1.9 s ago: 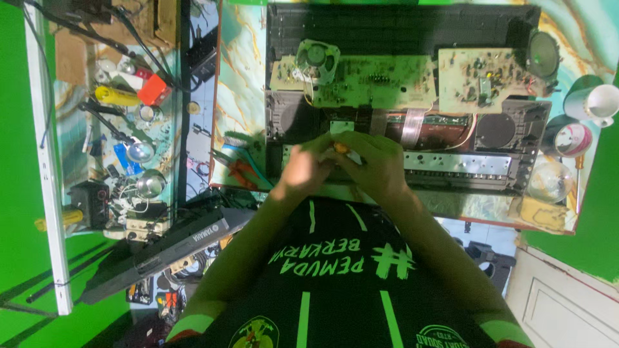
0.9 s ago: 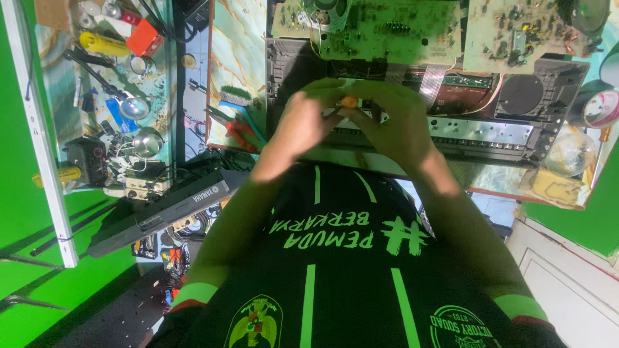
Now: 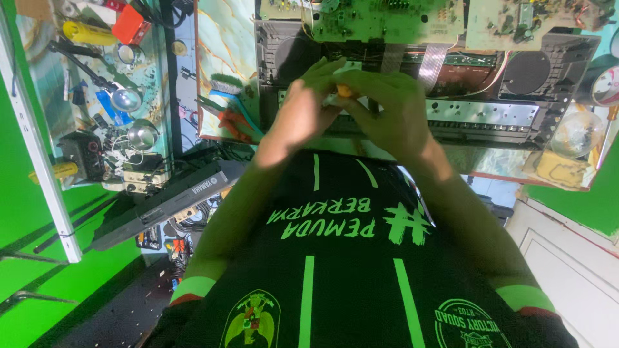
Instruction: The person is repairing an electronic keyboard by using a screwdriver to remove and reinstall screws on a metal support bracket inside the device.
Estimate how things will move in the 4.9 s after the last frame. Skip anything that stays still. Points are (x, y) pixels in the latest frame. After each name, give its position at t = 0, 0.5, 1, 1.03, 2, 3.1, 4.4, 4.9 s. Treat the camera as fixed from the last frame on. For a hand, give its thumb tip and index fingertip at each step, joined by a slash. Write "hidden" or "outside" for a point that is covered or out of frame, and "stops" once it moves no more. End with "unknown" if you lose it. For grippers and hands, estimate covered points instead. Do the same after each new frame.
orange and black screwdriver: (344, 91) (342, 89) (341, 84) (342, 85) (328, 97) (329, 92) (332, 87) (333, 94)
left hand: (341, 105)/(343, 73) (335, 101)/(335, 74) (335, 100)/(339, 68) (336, 100)/(340, 67) (326, 103)/(339, 74) (326, 99)/(333, 68) (330, 94)/(338, 66) (332, 103)/(332, 88)
right hand: (337, 97)/(338, 76) (346, 93)/(339, 80) (333, 90)/(344, 67) (333, 91)/(344, 68) (342, 105)/(349, 86) (340, 108)/(350, 86) (338, 103)/(357, 80) (343, 105)/(351, 77)

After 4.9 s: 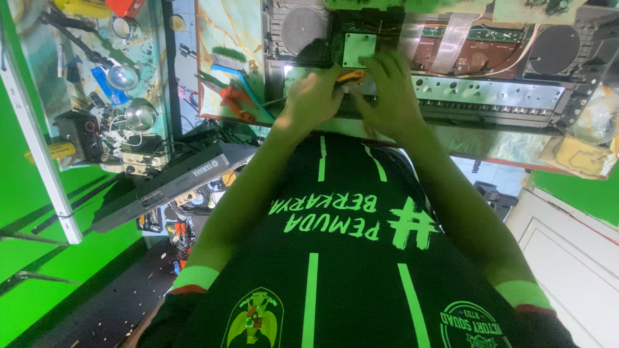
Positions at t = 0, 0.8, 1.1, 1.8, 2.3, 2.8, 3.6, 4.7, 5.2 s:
orange and black screwdriver: (341, 79) (360, 95) (337, 85) (297, 33) outside outside (320, 29) (381, 116) (434, 128)
left hand: (341, 89)/(341, 72) (308, 119)/(319, 105) (314, 110)/(319, 88) (310, 47)/(299, 66) outside outside (313, 16)/(324, 41) (370, 100)/(370, 99) (369, 99)/(367, 93)
right hand: (353, 93)/(363, 62) (388, 88)/(383, 86) (353, 84)/(349, 78) (369, 44)/(367, 39) outside outside (357, 6)/outside (370, 131)/(377, 108) (402, 125)/(401, 127)

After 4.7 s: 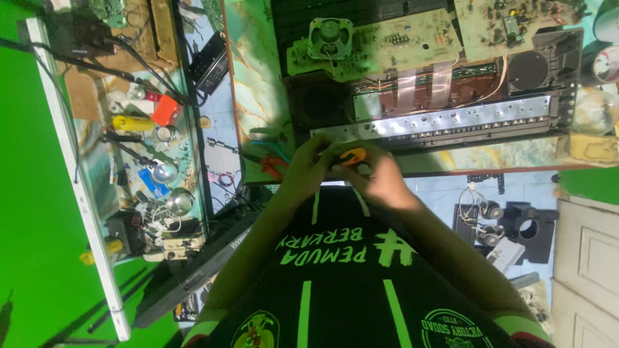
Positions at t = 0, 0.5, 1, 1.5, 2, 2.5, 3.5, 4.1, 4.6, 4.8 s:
orange and black screwdriver: (346, 158) (395, 159) (430, 152) (459, 170) (463, 163) (467, 152) (459, 132) (463, 128) (438, 136) (429, 137)
small metal screw: hidden hidden hidden hidden (330, 138) (333, 144) (347, 145) (348, 136) hidden hidden
left hand: (338, 147)/(339, 146) (337, 147)/(335, 142) (327, 146)/(326, 141) (315, 138)/(324, 136) (324, 143)/(328, 135) (327, 146)/(330, 140) (341, 150)/(340, 142) (349, 144)/(348, 127) (345, 141)/(341, 122) (344, 141)/(340, 122)
right hand: (340, 172)/(341, 152) (368, 162)/(368, 164) (372, 155)/(366, 153) (365, 151)/(363, 144) (365, 148)/(365, 142) (363, 148)/(363, 144) (368, 143)/(366, 142) (376, 137)/(375, 134) (367, 129)/(370, 127) (364, 126)/(367, 125)

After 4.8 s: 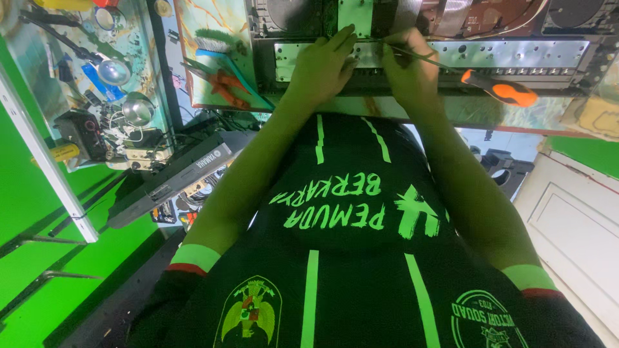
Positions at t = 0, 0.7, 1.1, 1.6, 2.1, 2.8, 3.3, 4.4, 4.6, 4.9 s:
orange and black screwdriver: (467, 76) (455, 78) (453, 77) (443, 77) (435, 58) (434, 57) (422, 51) (420, 33) (429, 20) (405, 32)
left hand: (352, 65)/(351, 37) (352, 61)/(354, 35) (353, 60)/(356, 34) (350, 61)/(357, 37) (344, 62)/(354, 36) (339, 66)/(357, 34) (338, 65)/(356, 37) (415, 45)/(428, 19) (417, 34)/(435, 7) (400, 46)/(411, 21)
right hand: (384, 48)/(389, 47) (381, 48)/(384, 45) (380, 47)/(382, 42) (378, 50)/(380, 43) (372, 46)/(374, 43) (375, 47)/(375, 41) (371, 44)/(375, 38) (433, 42)/(430, 16) (481, 37)/outside (414, 28)/(413, 10)

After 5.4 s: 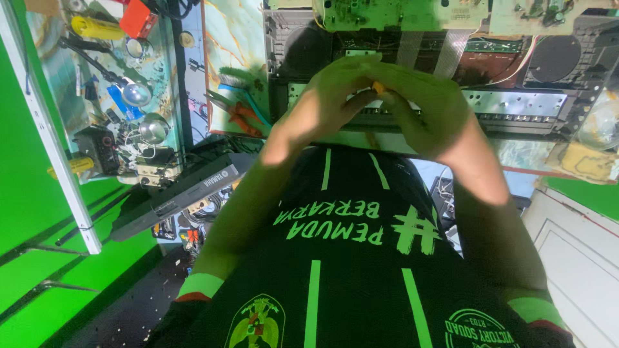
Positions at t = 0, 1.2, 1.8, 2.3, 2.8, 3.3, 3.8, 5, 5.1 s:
orange and black screwdriver: (378, 87) (380, 86) (374, 95) (385, 91) (381, 87) (377, 84) (379, 85) (400, 74) (403, 77)
left hand: (376, 97)/(383, 79) (372, 98)/(377, 66) (370, 97)/(379, 74) (374, 101)/(384, 81) (381, 94)/(388, 76) (379, 94)/(387, 82) (382, 88)/(389, 77) (386, 86)/(393, 69) (390, 83)/(399, 68)
right hand: (388, 99)/(377, 76) (373, 97)/(387, 80) (363, 107)/(368, 84) (384, 102)/(384, 80) (389, 96)/(376, 84) (387, 96)/(378, 76) (387, 87)/(378, 81) (396, 83)/(403, 67) (398, 89)/(400, 74)

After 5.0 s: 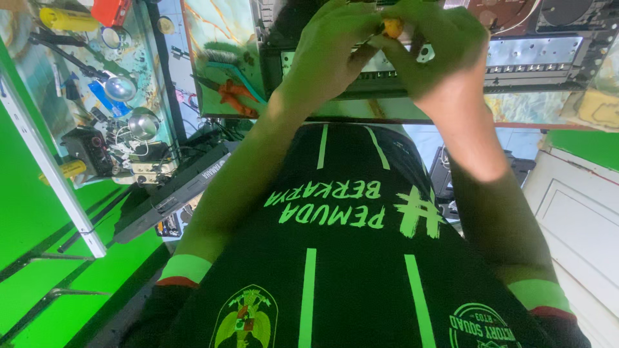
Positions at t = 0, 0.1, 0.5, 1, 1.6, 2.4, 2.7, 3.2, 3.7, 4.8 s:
orange and black screwdriver: (391, 28) (395, 31) (385, 40) (374, 26) (313, 39) (318, 7) (318, 19) outside outside outside
left hand: (377, 46)/(384, 25) (382, 41)/(390, 21) (383, 48)/(387, 23) (380, 36)/(384, 10) (310, 29)/(315, 23) (327, 24)/(336, 23) (306, 24)/(329, 30) (321, 16)/outside outside outside
right hand: (387, 37)/(392, 16) (389, 45)/(390, 25) (390, 45)/(390, 24) (411, 37)/(407, 12) (384, 79)/(380, 75) (422, 27)/(437, 2) (416, 10)/outside (322, 15)/(316, 10) outside outside

